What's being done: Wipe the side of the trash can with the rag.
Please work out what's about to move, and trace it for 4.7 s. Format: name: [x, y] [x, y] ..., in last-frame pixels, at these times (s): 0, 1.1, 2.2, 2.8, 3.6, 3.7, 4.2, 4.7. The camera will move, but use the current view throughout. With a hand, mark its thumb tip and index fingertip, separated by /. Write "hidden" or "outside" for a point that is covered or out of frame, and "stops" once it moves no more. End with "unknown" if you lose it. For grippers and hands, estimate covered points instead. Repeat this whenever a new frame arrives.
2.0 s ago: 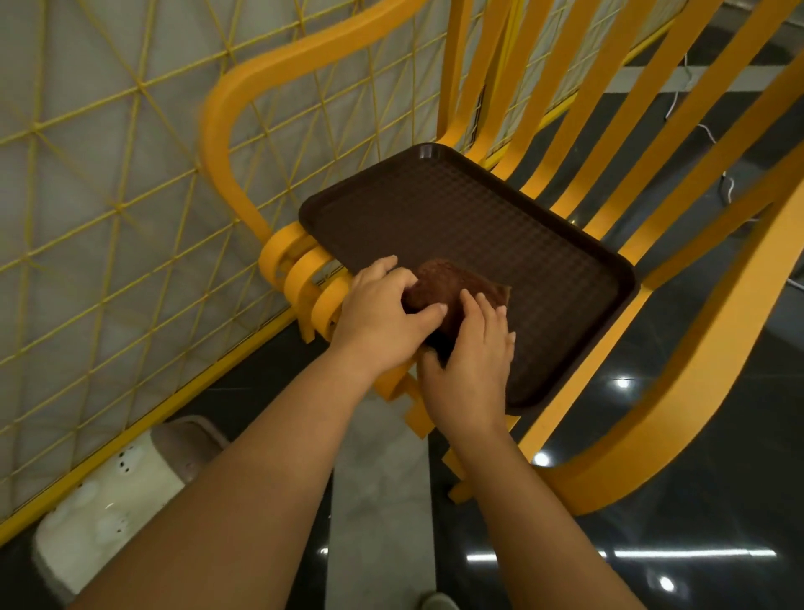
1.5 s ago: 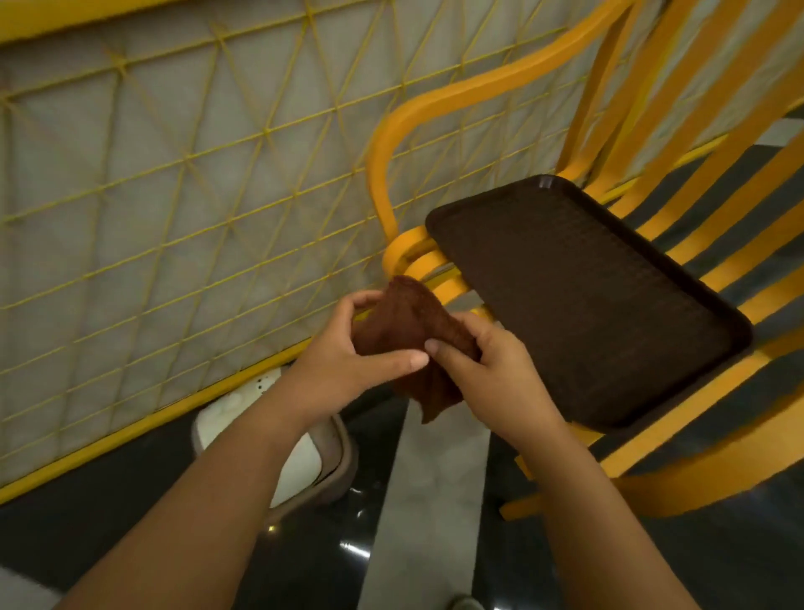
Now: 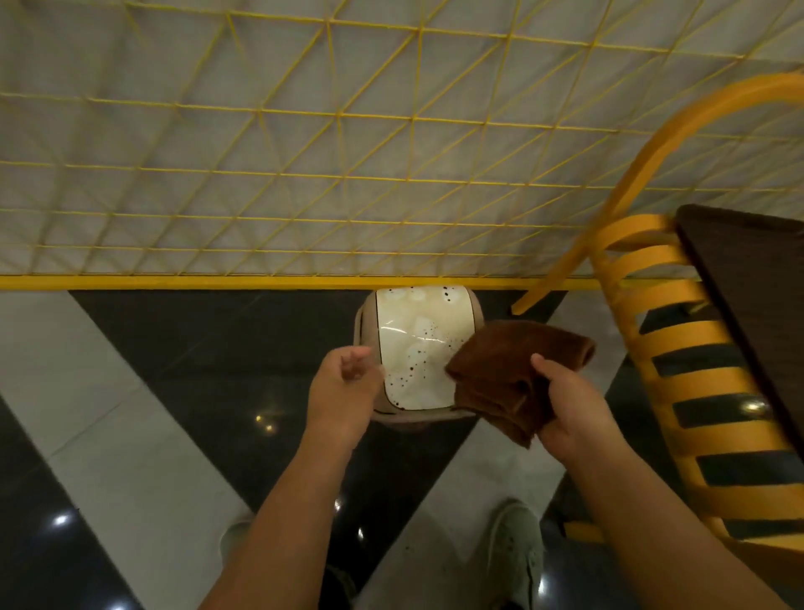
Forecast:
brown rag: [513, 375] [494, 374] [481, 378] [484, 362] [469, 417] [457, 426] [474, 390] [482, 372]
small beige trash can with cream swing lid: [420, 352] [421, 359] [408, 363] [407, 362] [410, 360] [406, 357] stops
left hand: [382, 366]/[370, 347] [384, 326]/[370, 290] [449, 389]/[449, 316] stops
right hand: [528, 357]/[538, 353] [491, 369]/[482, 367] [475, 394]/[477, 356] [475, 383]/[479, 342] [461, 446]/[458, 407] [449, 453]/[444, 414] [472, 418]/[469, 372] [480, 396]/[483, 353]

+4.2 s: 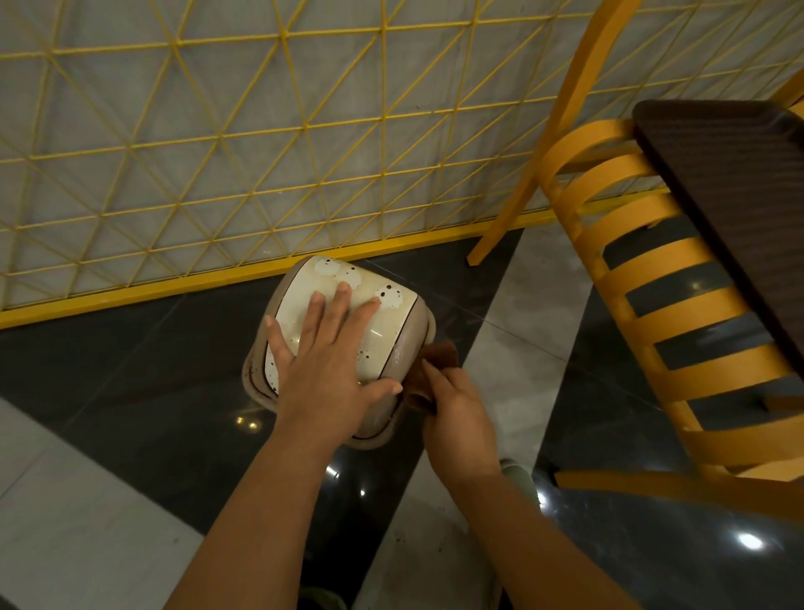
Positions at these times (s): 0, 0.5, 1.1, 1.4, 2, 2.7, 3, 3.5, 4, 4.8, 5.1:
brown rag: [430, 375] [437, 349] [435, 365] [433, 371] [401, 397] [399, 387] [392, 424] [417, 391] [417, 359] [398, 412] [397, 355]
left hand: [401, 377]/[376, 290] [399, 377]/[376, 290] [402, 376]/[379, 290] [404, 377]/[379, 290] [358, 355]/[372, 285] [355, 357]/[372, 288] [355, 354]/[372, 286] [355, 357]/[372, 287] [355, 357]/[372, 288] [360, 349]/[374, 289] [361, 353]/[376, 292]
right hand: [434, 405]/[423, 352] [440, 376]/[436, 325] [439, 392]/[431, 344] [436, 396]/[422, 352] [396, 397]/[401, 370] [403, 369]/[407, 347] [395, 421]/[389, 406] [428, 363]/[429, 340] [430, 329]/[430, 310] [411, 385]/[412, 364] [398, 348]/[400, 327]

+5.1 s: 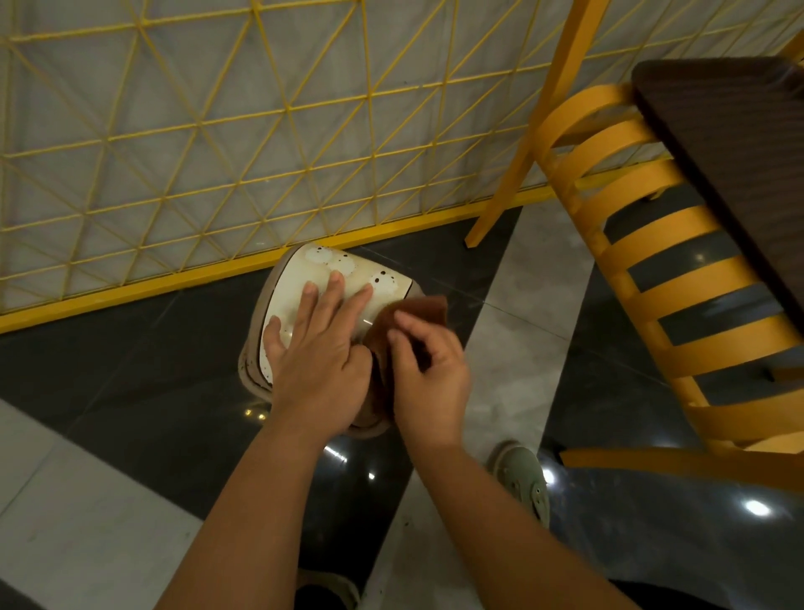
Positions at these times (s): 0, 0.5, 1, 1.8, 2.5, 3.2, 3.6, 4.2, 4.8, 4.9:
brown rag: [392, 342] [383, 421] [420, 424] [365, 400] [370, 410] [380, 396] [374, 399] [329, 461] [343, 449] [359, 427]
small beige trash can with cream swing lid: [334, 338] [336, 334] [318, 340] [303, 332] [305, 328] [312, 328] [313, 326] [309, 328] stops
left hand: [355, 342]/[368, 278] [407, 357]/[368, 280] [357, 387]/[326, 296] [353, 357]/[357, 299] [353, 356]/[362, 304] [252, 393]/[259, 400] [293, 420]/[293, 411] [307, 423]/[304, 416] [303, 427]/[295, 421] [303, 426]/[296, 420]
right hand: [393, 335]/[394, 313] [377, 423]/[367, 417] [445, 383]/[441, 361] [386, 369]/[389, 372] [381, 367]/[392, 363] [402, 340]/[398, 338] [402, 343]/[400, 342] [328, 420]/[336, 409] [348, 388]/[359, 384] [370, 361]/[380, 363]

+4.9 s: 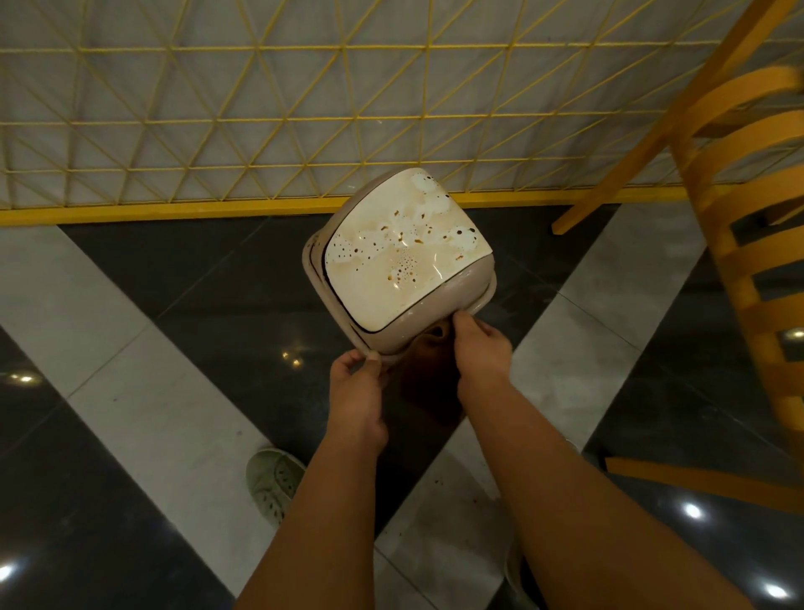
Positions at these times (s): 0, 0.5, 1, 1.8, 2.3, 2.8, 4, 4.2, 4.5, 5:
brown rag: [427, 371] [416, 377] [428, 385] [430, 321] [434, 337] [421, 353] [437, 341] [410, 363] [458, 326] [423, 352]
left hand: [377, 355]/[372, 349] [376, 355]/[370, 347] [392, 358]/[386, 350] [395, 353]/[384, 344] [398, 353]/[386, 343] [400, 354]/[388, 345] [396, 348]/[378, 343] [394, 350]/[377, 343] [396, 349]/[379, 340] [399, 342]/[396, 336]
right hand: [453, 311]/[459, 317] [450, 322]/[465, 322] [454, 370]/[453, 360] [429, 327]/[425, 302] [434, 336]/[438, 321] [426, 352]/[427, 332] [452, 319]/[447, 325] [418, 344]/[413, 351] [479, 280]/[472, 297] [441, 342]/[434, 351]

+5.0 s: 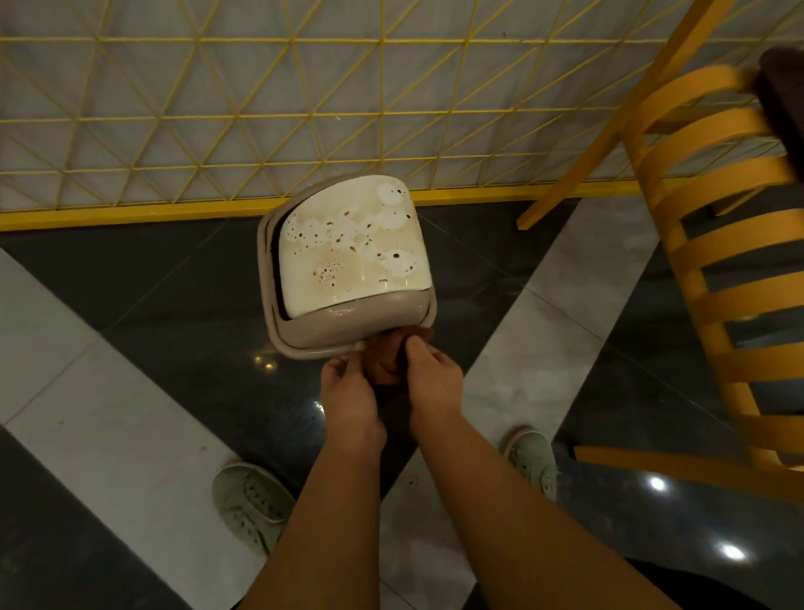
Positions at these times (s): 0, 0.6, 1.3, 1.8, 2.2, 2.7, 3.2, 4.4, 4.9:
brown rag: [389, 357] [401, 346] [388, 358] [394, 360] [383, 365] [388, 355] [376, 370] [383, 371] [414, 320]
small beige trash can with cream swing lid: [348, 267] [344, 267] [342, 270] [332, 266] [333, 267] [328, 271] [320, 267] [320, 272] [315, 272]
left hand: [365, 348]/[361, 342] [372, 348]/[356, 330] [375, 352]/[358, 335] [348, 347]/[345, 344] [354, 341]/[350, 337] [355, 346]/[340, 334] [330, 347]/[329, 345] [356, 350]/[353, 337] [358, 348]/[342, 333]
right hand: [408, 345]/[401, 355] [420, 337]/[411, 341] [400, 343]/[393, 352] [417, 335]/[410, 342] [402, 342]/[394, 336] [409, 331]/[399, 329] [402, 325]/[398, 321] [395, 343]/[406, 342] [420, 268]/[430, 267]

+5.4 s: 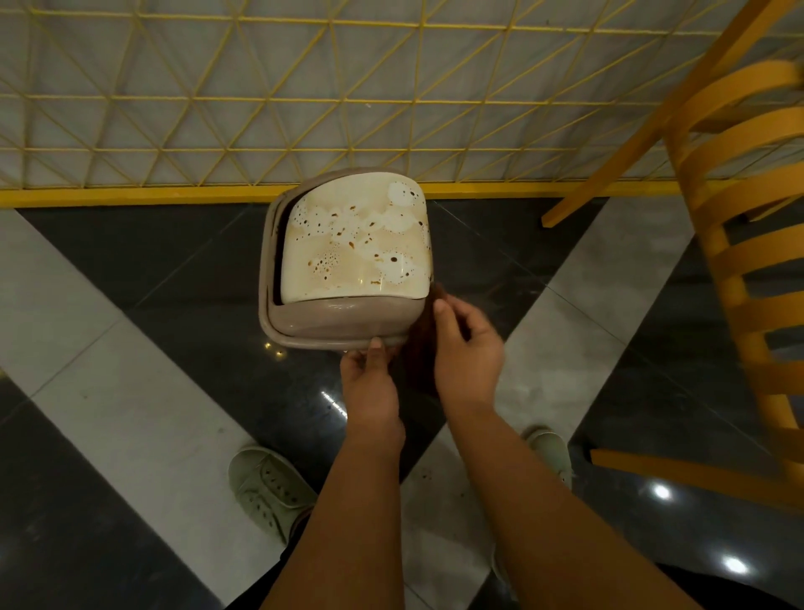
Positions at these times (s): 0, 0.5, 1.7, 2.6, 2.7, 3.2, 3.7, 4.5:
brown rag: [421, 346] [416, 358] [367, 379] [396, 380] [397, 382] [393, 395] [390, 388] [426, 364]
left hand: [380, 340]/[376, 332] [380, 339]/[375, 335] [338, 349]/[342, 344] [363, 358]/[352, 347] [363, 357]/[352, 344] [354, 353]/[351, 341] [348, 348]/[346, 336] [377, 345]/[372, 336]
right hand: [442, 303]/[444, 291] [439, 310]/[445, 307] [372, 339]/[370, 333] [410, 338]/[408, 331] [414, 331]/[415, 328] [405, 333]/[406, 331] [403, 325]/[404, 323] [450, 323]/[451, 313]

